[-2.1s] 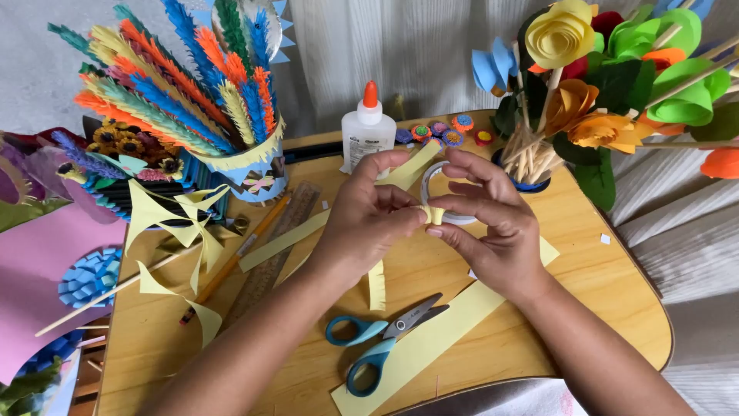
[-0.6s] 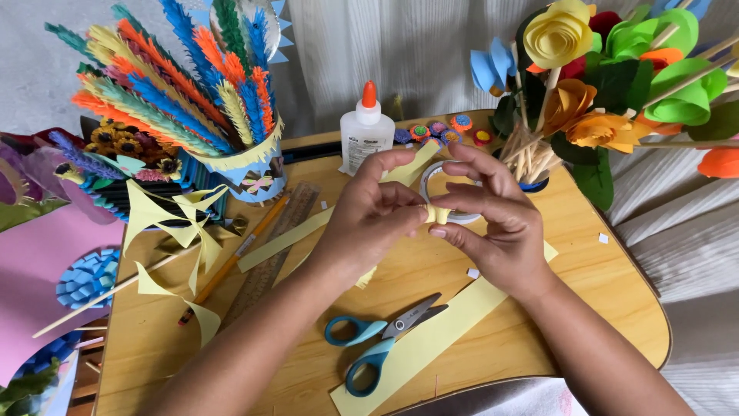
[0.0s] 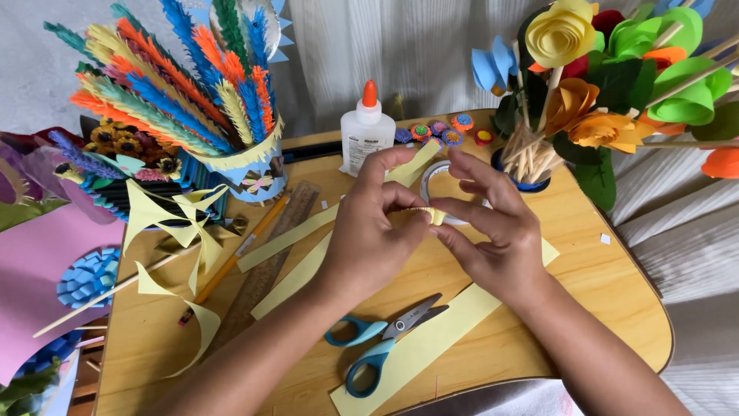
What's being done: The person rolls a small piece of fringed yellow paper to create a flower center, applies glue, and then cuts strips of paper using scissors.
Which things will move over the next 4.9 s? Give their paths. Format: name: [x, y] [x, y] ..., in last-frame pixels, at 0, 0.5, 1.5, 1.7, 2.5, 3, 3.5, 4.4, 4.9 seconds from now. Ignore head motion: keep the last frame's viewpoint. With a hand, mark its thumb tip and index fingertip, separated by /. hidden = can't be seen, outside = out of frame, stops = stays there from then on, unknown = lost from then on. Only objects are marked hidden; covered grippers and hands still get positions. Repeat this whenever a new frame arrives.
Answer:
left hand: [424, 218]/[412, 155] [435, 223]/[410, 159] [428, 214]/[412, 155] [424, 214]/[409, 156] [434, 219]/[414, 155] [431, 215]/[415, 154] [429, 211]/[418, 159] [441, 224]/[422, 161] [442, 213]/[424, 159]
right hand: [424, 225]/[433, 204] [425, 226]/[430, 209] [428, 228]/[437, 201] [426, 226]/[435, 201] [430, 228]/[438, 203] [435, 226]/[441, 201] stops

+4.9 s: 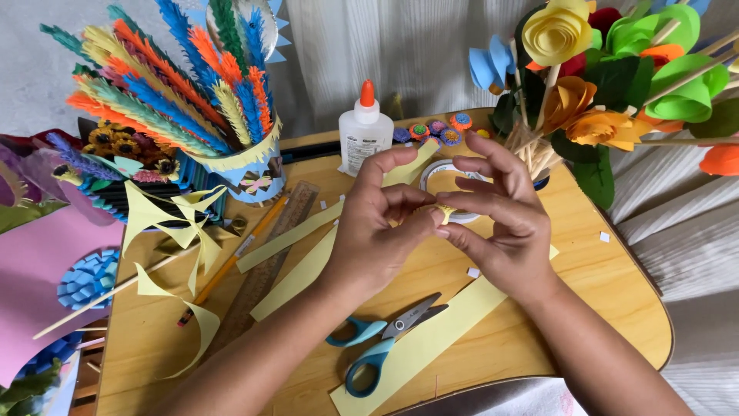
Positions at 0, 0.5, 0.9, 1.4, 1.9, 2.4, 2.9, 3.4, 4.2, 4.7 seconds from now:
left hand: [440, 212]/[422, 158] [426, 209]/[413, 157] [440, 220]/[415, 161] [444, 217]/[419, 160] [436, 213]/[415, 160] [413, 209]/[415, 162] [439, 225]/[421, 162] [437, 221]/[420, 168] [429, 213]/[413, 163] [444, 221]/[422, 163]

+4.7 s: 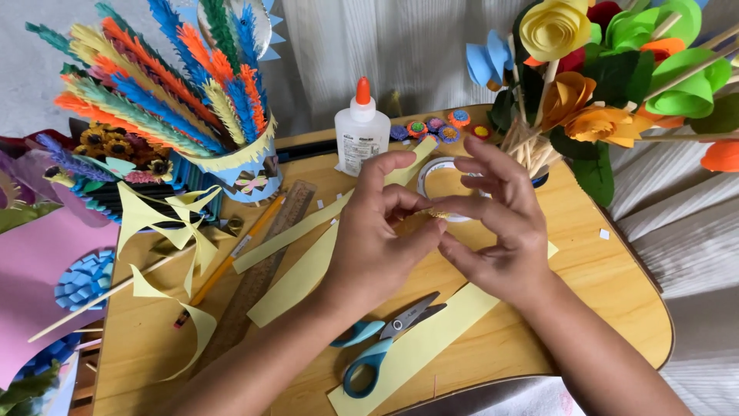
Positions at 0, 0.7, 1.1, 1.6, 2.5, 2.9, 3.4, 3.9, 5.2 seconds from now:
left hand: [440, 220]/[418, 161] [427, 218]/[416, 164] [427, 212]/[415, 157] [438, 219]/[417, 161] [426, 212]/[415, 160] [434, 217]/[418, 159] stops

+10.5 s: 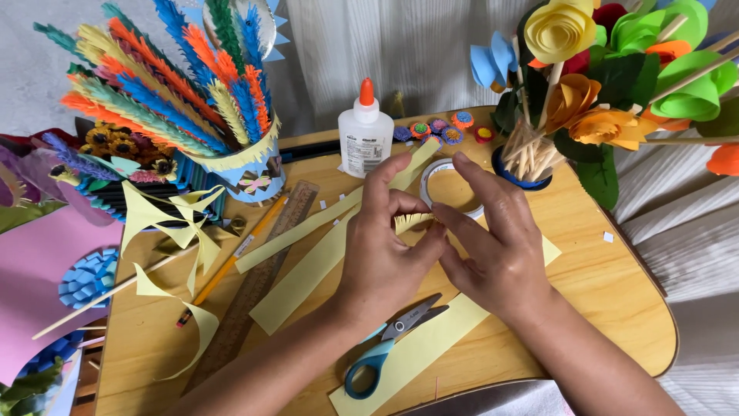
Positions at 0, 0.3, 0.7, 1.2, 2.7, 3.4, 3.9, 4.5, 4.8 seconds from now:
fringed yellow paper roll: [416, 220] [437, 211] [442, 212] [438, 212] [455, 219] [450, 220] stops
left hand: [440, 226]/[409, 159] [433, 218]/[406, 155] [436, 215]/[412, 152] [428, 210]/[400, 163] [448, 218]/[420, 166] [438, 226]/[427, 178] [443, 224]/[436, 182] [439, 221]/[433, 180] [439, 223]/[440, 179]

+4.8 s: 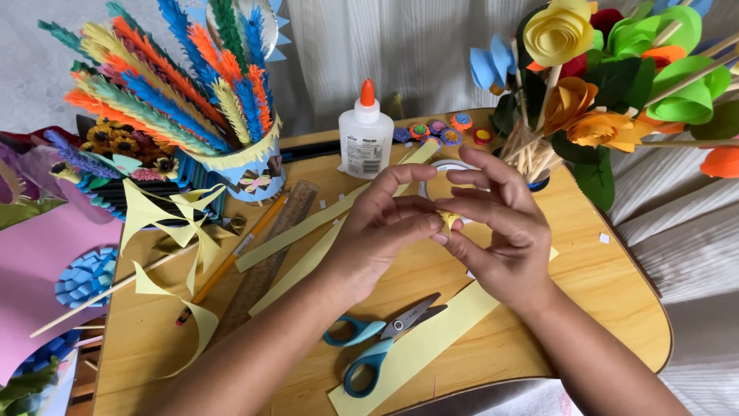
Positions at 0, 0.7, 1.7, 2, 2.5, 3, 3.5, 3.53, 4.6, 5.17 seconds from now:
fringed yellow paper roll: [448, 220] [446, 219] [449, 218] [450, 210] [435, 207] [444, 199] [450, 195] [449, 195] [467, 203] [467, 207]
white glue bottle with orange cap: [366, 136] [366, 136] [366, 136] [366, 136] [366, 136] [366, 136] [397, 70] [391, 75] [398, 97] [401, 94]
left hand: [438, 222]/[439, 178] [441, 223]/[436, 177] [436, 222]/[441, 175] [434, 209]/[439, 188] [392, 199]/[397, 186] [378, 158]/[384, 147] [404, 101]/[374, 82] [406, 100]/[375, 77] [420, 111]/[397, 89] [422, 112]/[404, 82]
right hand: [438, 231]/[441, 202] [439, 226]/[440, 203] [446, 232]/[450, 192] [447, 224]/[456, 184] [448, 209]/[440, 193] [458, 197]/[457, 193] [464, 190]/[466, 188] [463, 190]/[467, 188] [476, 194]/[481, 196] [475, 194]/[478, 198]

